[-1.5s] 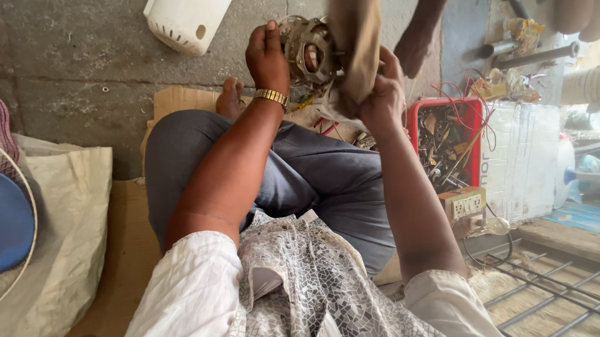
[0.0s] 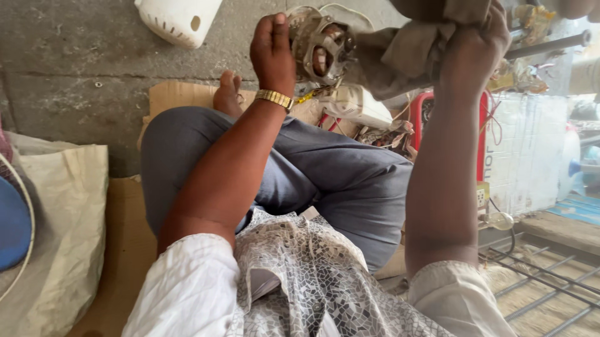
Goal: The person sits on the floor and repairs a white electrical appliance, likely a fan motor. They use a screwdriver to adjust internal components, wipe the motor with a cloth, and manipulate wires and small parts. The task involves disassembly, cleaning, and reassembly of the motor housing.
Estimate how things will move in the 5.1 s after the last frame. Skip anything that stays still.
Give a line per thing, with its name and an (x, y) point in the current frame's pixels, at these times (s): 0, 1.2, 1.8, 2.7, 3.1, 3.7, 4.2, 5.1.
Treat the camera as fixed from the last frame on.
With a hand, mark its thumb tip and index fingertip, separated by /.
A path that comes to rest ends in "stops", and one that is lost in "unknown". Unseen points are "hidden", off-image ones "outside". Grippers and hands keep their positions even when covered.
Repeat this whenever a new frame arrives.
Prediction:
fan motor with white plastic neck: (319, 49) (296, 56) (275, 57) (249, 46) (273, 46) (308, 49) (314, 60) (317, 98)
brown cloth: (412, 51) (448, 84) (431, 97) (426, 88) stops
yellow-handled screwdriver: (306, 96) (306, 96) hidden hidden hidden hidden (325, 149) (365, 130)
left hand: (282, 19)/(287, 23) (265, 13)/(269, 22) (247, 18)/(251, 24) (227, 14)/(234, 17) (239, 15)/(244, 17) (269, 16)/(276, 28) (283, 17)/(284, 28) (289, 61)/(291, 66)
right hand: (460, 30)/(456, 7) (451, 86)/(471, 78) (371, 95)/(379, 93) (441, 185)/(440, 189) (414, 174)/(416, 173) (293, 103)/(298, 87) (335, 155)/(334, 148) (380, 141)/(382, 137)

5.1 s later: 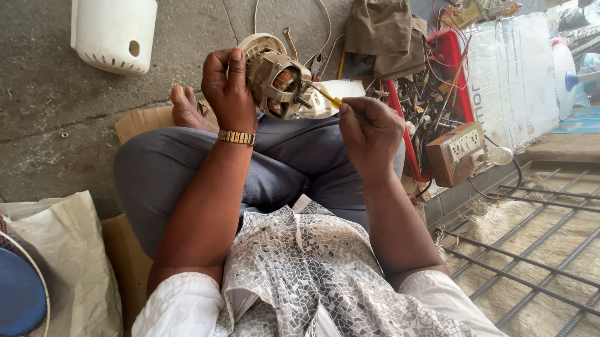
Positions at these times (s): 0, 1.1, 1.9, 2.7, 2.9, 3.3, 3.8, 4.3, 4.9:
left hand: (237, 53)/(242, 59) (248, 53)/(251, 59) (250, 50)/(252, 57) (245, 52)/(249, 58) (245, 53)/(249, 61) stops
right hand: (346, 107)/(348, 102) (346, 102)/(358, 103) (335, 95)/(356, 92) (330, 102)/(351, 92) (338, 94)/(361, 101) (332, 98)/(356, 100) (332, 98)/(356, 100) (326, 104)/(352, 95) (330, 103)/(352, 94)

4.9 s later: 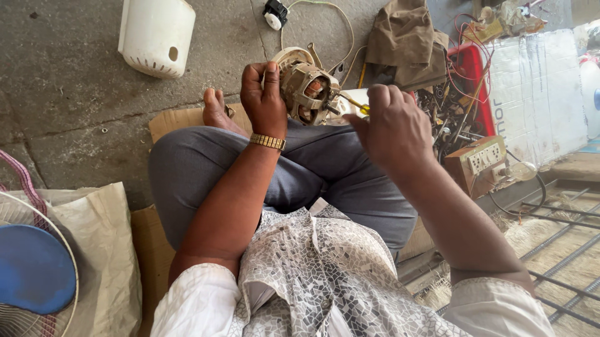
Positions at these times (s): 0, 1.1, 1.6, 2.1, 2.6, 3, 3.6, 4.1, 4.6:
yellow-handled screwdriver: (361, 107) (352, 101) (352, 100) (355, 103) (357, 99) (347, 85) (339, 82) stops
right hand: (353, 110)/(374, 103) (359, 113)/(369, 110) (360, 114)/(367, 108) (354, 112)/(371, 102) (353, 102)/(364, 91) (341, 98)/(350, 93) (332, 103)/(344, 97) (332, 98)/(341, 99) (330, 97)/(341, 97)

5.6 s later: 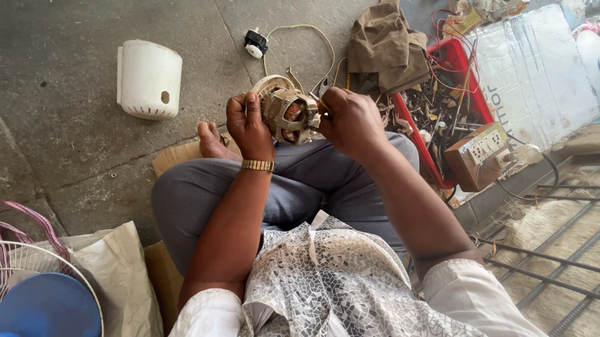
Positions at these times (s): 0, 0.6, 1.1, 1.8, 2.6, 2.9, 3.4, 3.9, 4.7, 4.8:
yellow-handled screwdriver: (321, 103) (322, 65) (337, 58) (327, 122) (328, 109) (326, 113) (321, 111) (323, 111) (328, 108) (333, 106)
right hand: (323, 118)/(329, 109) (322, 76)/(321, 74) (336, 67)/(336, 56) (332, 128)/(333, 118) (335, 111)/(355, 114) (317, 122)/(333, 97) (324, 116)/(337, 114) (329, 116)/(333, 101) (346, 114)/(337, 105) (340, 113)/(339, 99)

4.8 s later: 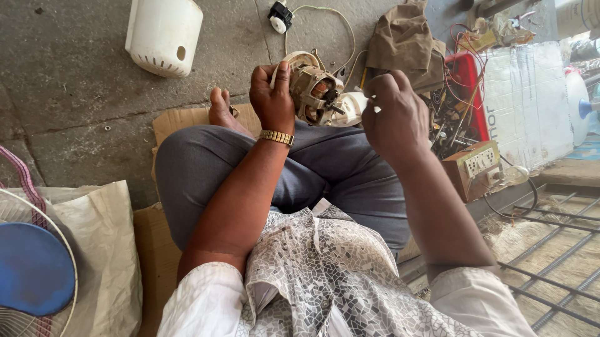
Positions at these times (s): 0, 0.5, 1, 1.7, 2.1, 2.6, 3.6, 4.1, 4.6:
yellow-handled screwdriver: (364, 95) (374, 68) (381, 49) (377, 78) (374, 98) (337, 96) (336, 91) (337, 92) (406, 93)
right hand: (369, 103)/(371, 89) (334, 101)/(331, 91) (368, 59)/(375, 55) (322, 107)/(341, 90) (349, 92)/(368, 80) (333, 96)/(341, 95) (334, 95)/(341, 89) (334, 94)/(341, 94) (381, 95)/(383, 95)

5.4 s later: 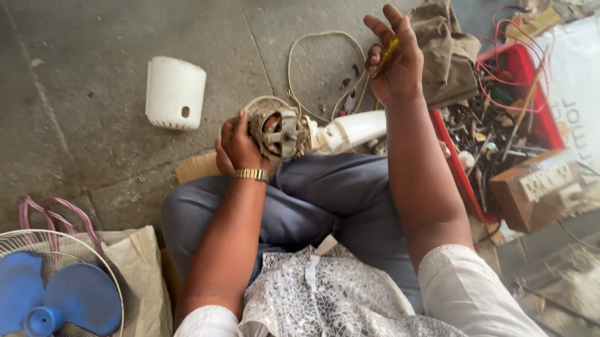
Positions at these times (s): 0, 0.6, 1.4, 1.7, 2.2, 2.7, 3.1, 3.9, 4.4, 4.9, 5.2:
fan motor with white plastic neck: (277, 131) (266, 132) (269, 132) (274, 130) (279, 128) (278, 122) (278, 122) (285, 122) (292, 119) (290, 122) (287, 120)
yellow-handled screwdriver: (385, 57) (379, 49) (375, 74) (374, 85) (364, 93) hidden hidden hidden hidden hidden hidden
black gearbox with white gear: (307, 39) (307, 39) (385, 52) (372, 62) (353, 68) (306, 131) (297, 130) (298, 129) (303, 124) (317, 123) (301, 129)
left hand: (239, 112)/(245, 117) (229, 114)/(234, 118) (232, 113)/(237, 118) (236, 111)/(241, 115) (241, 109)/(247, 114) (243, 108)/(250, 114) (244, 106)/(252, 112) (249, 107)/(256, 112) (257, 107)/(263, 109) (256, 108)/(260, 110) (253, 108)/(257, 114)
right hand: (410, 22)/(387, 7) (361, 50)/(379, 18) (405, 63)/(374, 25) (389, 71)/(364, 54) (382, 68)/(344, 45) (308, 146)/(308, 103) (299, 146)/(299, 106) (297, 144)/(299, 106) (304, 138)/(304, 103) (314, 144)/(317, 92) (309, 146)/(310, 106)

